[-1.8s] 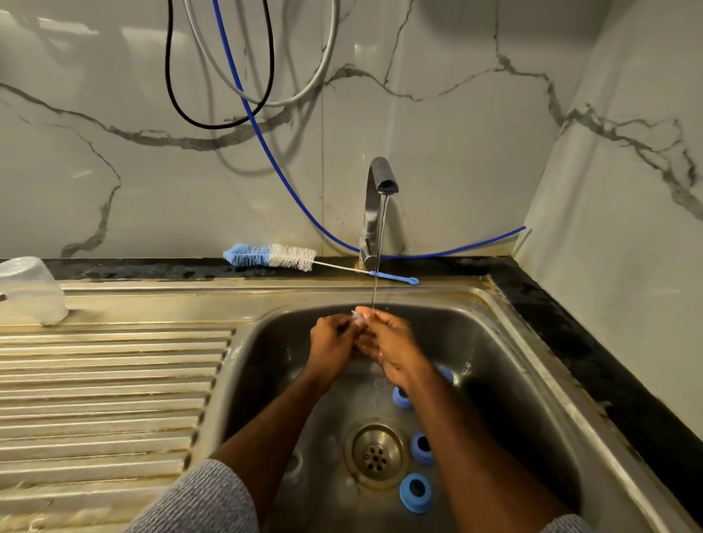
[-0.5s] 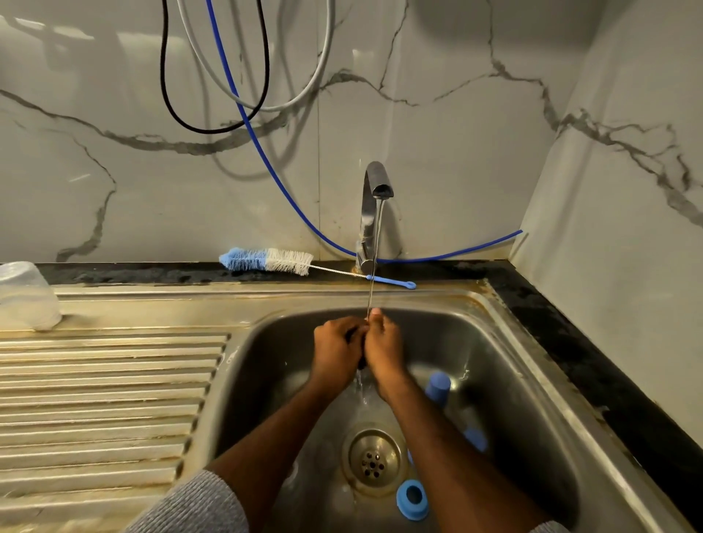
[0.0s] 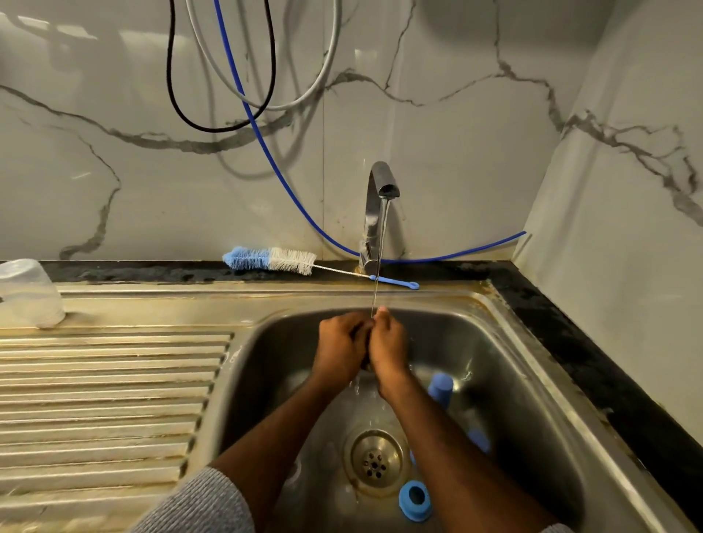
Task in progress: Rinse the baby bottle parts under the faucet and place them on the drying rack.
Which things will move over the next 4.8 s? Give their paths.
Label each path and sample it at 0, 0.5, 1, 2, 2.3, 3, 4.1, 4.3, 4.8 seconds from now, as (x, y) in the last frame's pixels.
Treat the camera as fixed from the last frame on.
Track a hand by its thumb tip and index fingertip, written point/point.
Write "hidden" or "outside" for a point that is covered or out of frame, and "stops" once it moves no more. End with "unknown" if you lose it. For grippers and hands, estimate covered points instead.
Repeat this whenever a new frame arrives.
clear silicone bottle nipple: hidden hidden (375, 336) (312, 347) (173, 318) (89, 315) (109, 314) stops
blue bottle collar ring: (403, 402) (403, 402) (403, 402) hidden hidden hidden (397, 404) (371, 375) (367, 348)
left hand: (367, 324)/(377, 328) (364, 321)/(374, 325) (368, 338)/(371, 330) (215, 327)/(214, 336) (67, 333)/(68, 337) (49, 335)/(50, 337) (353, 348)/(354, 354) (351, 356)/(351, 345) (374, 361)/(370, 340)
right hand: (382, 308)/(365, 318) (379, 308)/(363, 324) (373, 329)/(362, 327) (309, 350)/(316, 343) (175, 320)/(177, 298) (115, 318)/(113, 294) (399, 395)/(393, 388) (372, 377)/(370, 365) (372, 342)/(368, 345)

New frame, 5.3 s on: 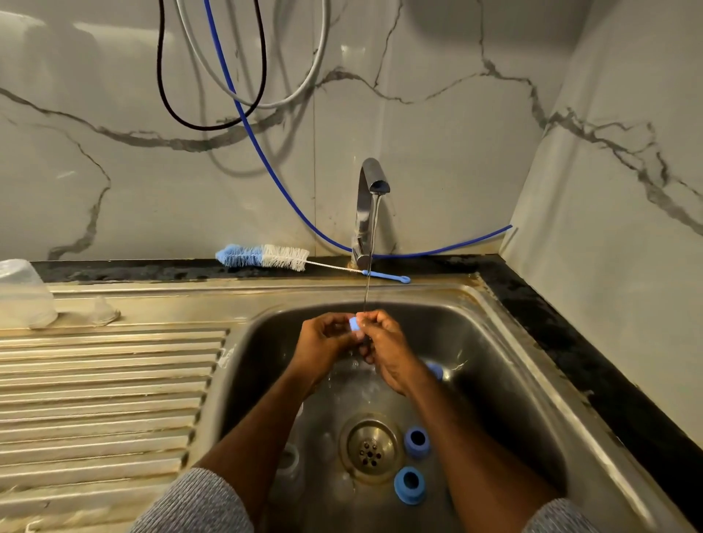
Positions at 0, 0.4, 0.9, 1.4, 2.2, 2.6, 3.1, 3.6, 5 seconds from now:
blue bottle collar ring: (355, 325) (369, 332) (356, 326) (353, 336) (362, 337) (366, 334) (360, 334) (352, 333) (318, 352)
left hand: (360, 336)/(358, 320) (367, 339)/(370, 320) (344, 315)/(364, 328) (346, 321)/(357, 335) (354, 325)/(362, 321) (371, 347)/(370, 326) (359, 331)/(352, 319) (345, 332)/(356, 322) (229, 339)/(231, 343)
right hand: (359, 319)/(356, 322) (362, 313)/(361, 320) (366, 327)/(360, 324) (354, 332)/(352, 342) (361, 320)/(355, 329) (375, 309)/(366, 321) (366, 341)/(359, 348) (361, 340)/(352, 346) (319, 368)/(311, 343)

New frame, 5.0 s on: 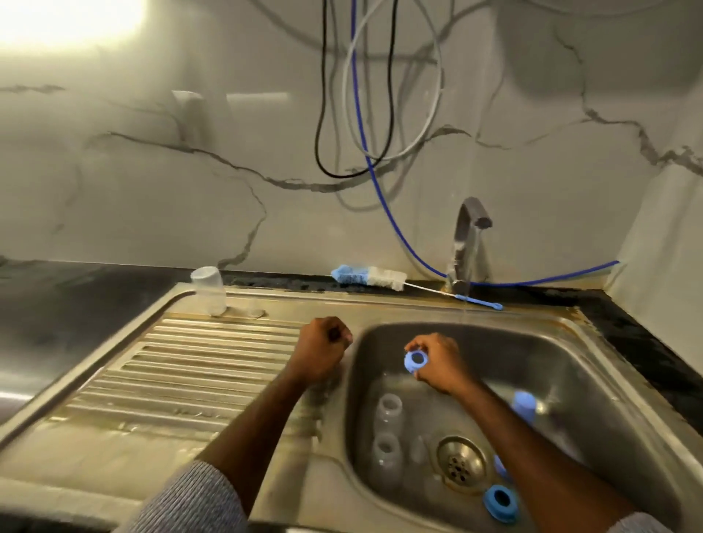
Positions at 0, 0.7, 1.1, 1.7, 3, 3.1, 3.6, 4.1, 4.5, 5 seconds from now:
blue bottle collar ring: (415, 360) (288, 311) stops
light blue bottle cap: (524, 406) (524, 406) (524, 406) (517, 408) (445, 346) (449, 348) (447, 349) (455, 342) stops
left hand: (348, 338)/(351, 341) (251, 334)/(248, 334) (315, 325)/(315, 333) (447, 367)/(446, 375) (434, 336)/(455, 356) (447, 340)/(448, 344) (433, 332)/(457, 351) (439, 335)/(461, 360) (447, 342)/(455, 337) (439, 343)/(454, 343)
right hand: (415, 375)/(409, 352) (282, 321)/(294, 297) (343, 336)/(336, 327) (523, 404)/(515, 392) (452, 337)/(444, 321) (452, 336)/(446, 321) (448, 334)/(441, 321) (450, 341)/(456, 320) (452, 338)/(458, 312) (453, 346)/(452, 318)

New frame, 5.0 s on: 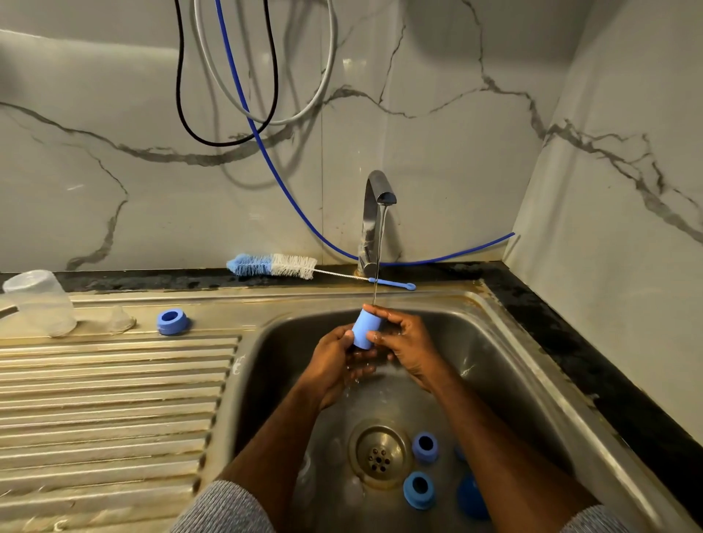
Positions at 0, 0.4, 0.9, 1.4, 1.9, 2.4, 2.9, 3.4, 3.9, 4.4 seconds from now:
light blue bottle cap: (366, 329) (366, 327) (371, 336) (369, 359) (374, 366) (366, 361) (368, 359) (365, 348) (326, 361) (224, 306)
left hand: (352, 335)/(368, 332) (362, 338)/(354, 322) (365, 344)/(358, 323) (341, 347)/(347, 337) (340, 352)/(348, 342) (342, 350)/(348, 342) (342, 352)/(350, 345) (342, 355)/(349, 349) (249, 337)/(254, 331) (168, 340)/(172, 341)
right hand: (367, 336)/(364, 306) (377, 316)/(371, 305) (360, 348)/(369, 327) (364, 365)/(372, 353) (369, 375)/(373, 357) (361, 361)/(366, 362) (367, 369)/(365, 348) (359, 358)/(369, 336) (318, 376)/(322, 346) (224, 314)/(222, 281)

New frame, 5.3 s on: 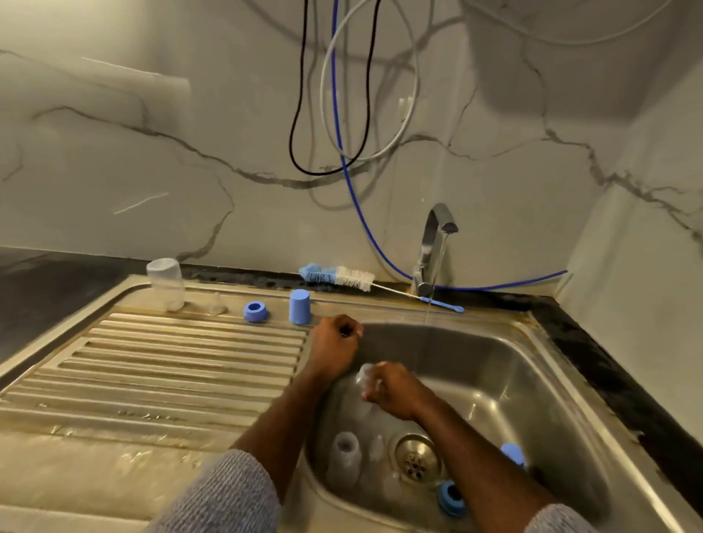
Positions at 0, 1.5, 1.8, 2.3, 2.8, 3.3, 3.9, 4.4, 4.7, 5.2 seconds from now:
small clear baby bottle: (360, 391) (423, 339) (428, 338) (423, 341) (419, 338) (406, 337) (419, 355) (413, 375) (415, 378) (414, 358)
left hand: (358, 330)/(360, 332) (416, 348)/(409, 333) (413, 349)/(417, 335) (425, 362)/(419, 341) (423, 352)/(418, 341) (392, 329)/(421, 348) (410, 385)/(393, 345) (385, 366)/(388, 356) (387, 366)/(394, 363) (399, 363)/(399, 360)
right hand: (362, 396)/(363, 392) (422, 327)/(433, 318) (430, 328)/(441, 317) (420, 318)/(422, 323) (427, 316)/(419, 324) (423, 313)/(404, 316) (407, 351)/(418, 335) (403, 363)/(410, 357) (405, 362)/(416, 365) (417, 347)/(419, 340)

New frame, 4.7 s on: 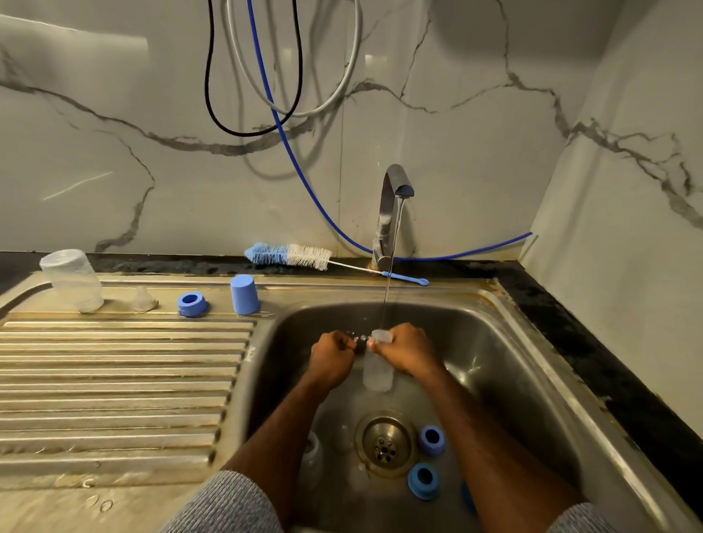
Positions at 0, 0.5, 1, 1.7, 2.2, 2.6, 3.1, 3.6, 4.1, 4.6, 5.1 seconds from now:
small clear baby bottle: (379, 360) (376, 340) (391, 337) (372, 337) (374, 341) (378, 365) (366, 375) (118, 320) outside outside outside
left hand: (348, 351)/(355, 347) (361, 347)/(360, 344) (370, 348)/(381, 315) (360, 351)/(351, 331) (367, 374)/(359, 355) (343, 361)/(337, 349) (264, 374)/(262, 352) (69, 362)/(68, 347) outside outside (172, 339)/(163, 347)
right hand: (368, 344)/(380, 346) (379, 327)/(381, 319) (406, 335)/(385, 359) (384, 321)/(387, 326) (363, 344)/(376, 320) (367, 358)/(373, 345) (360, 370)/(362, 333) (137, 326)/(159, 277) outside outside/(26, 282) (223, 338)/(221, 318)

